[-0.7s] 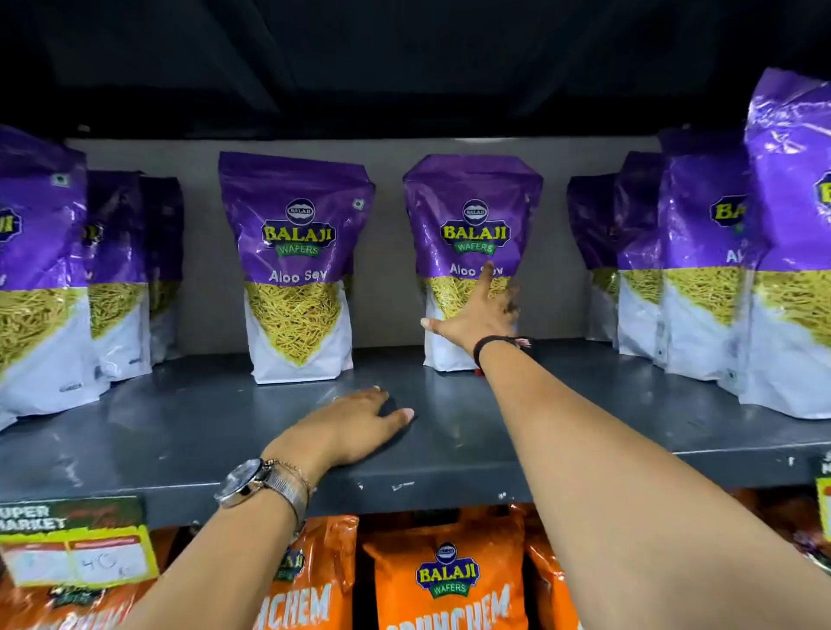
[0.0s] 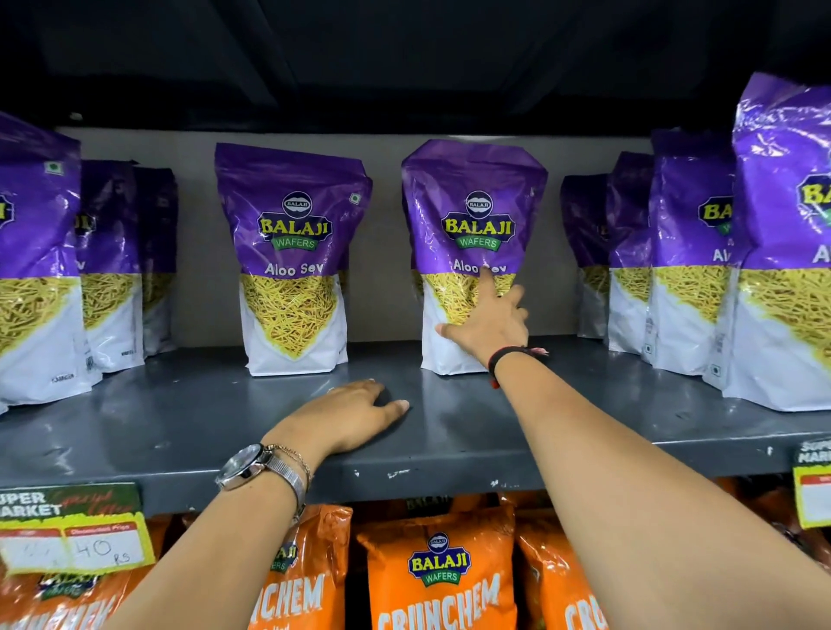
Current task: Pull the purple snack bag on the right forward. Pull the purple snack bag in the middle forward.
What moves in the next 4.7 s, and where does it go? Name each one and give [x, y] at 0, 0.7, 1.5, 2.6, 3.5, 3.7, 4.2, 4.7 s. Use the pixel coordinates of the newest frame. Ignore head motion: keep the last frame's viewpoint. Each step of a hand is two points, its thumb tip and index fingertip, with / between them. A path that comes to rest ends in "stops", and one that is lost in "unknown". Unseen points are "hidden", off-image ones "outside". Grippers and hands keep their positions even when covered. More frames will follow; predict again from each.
purple Balaji Aloo Sev bag: [473, 258] [498, 255] [512, 254] stops
purple Balaji Aloo Sev bag: [293, 261] [293, 261] [293, 261] [293, 261] [291, 258] [287, 259] [272, 258] [258, 259]
left hand: [410, 401]/[386, 378] [408, 400]/[382, 379] [408, 398]/[384, 391] [234, 386]/[222, 383] [205, 392]/[206, 380] [203, 391]/[204, 379] [201, 392]/[204, 392] [199, 390]/[207, 392]
right hand: [440, 326]/[488, 265] [452, 344]/[516, 263] [456, 355]/[536, 263] [276, 277]/[312, 230] [247, 320]/[303, 256] [240, 326]/[301, 254] [209, 343]/[283, 254] [179, 354]/[270, 251]

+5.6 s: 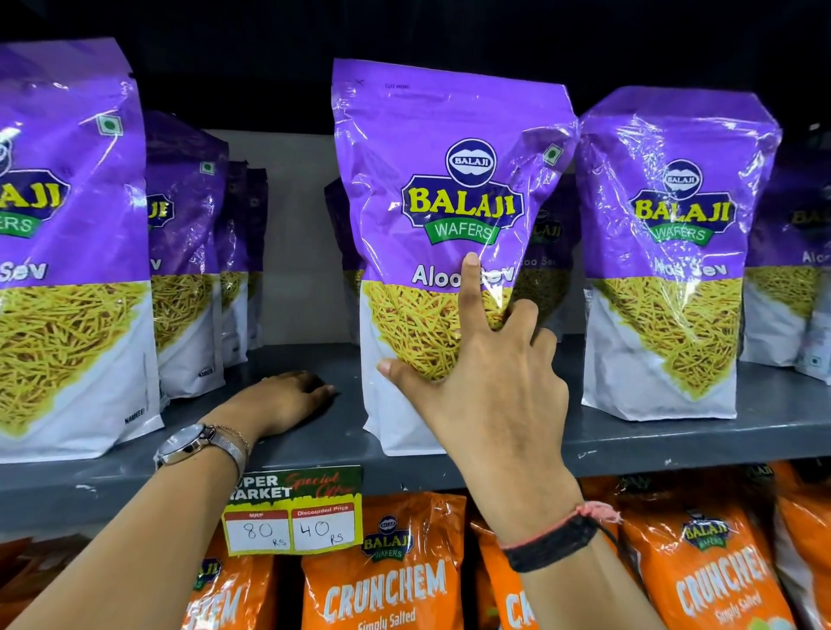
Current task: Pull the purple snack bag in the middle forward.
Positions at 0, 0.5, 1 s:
right hand: [373, 360]/[467, 249] [370, 374]/[441, 257] [379, 361]/[428, 270]

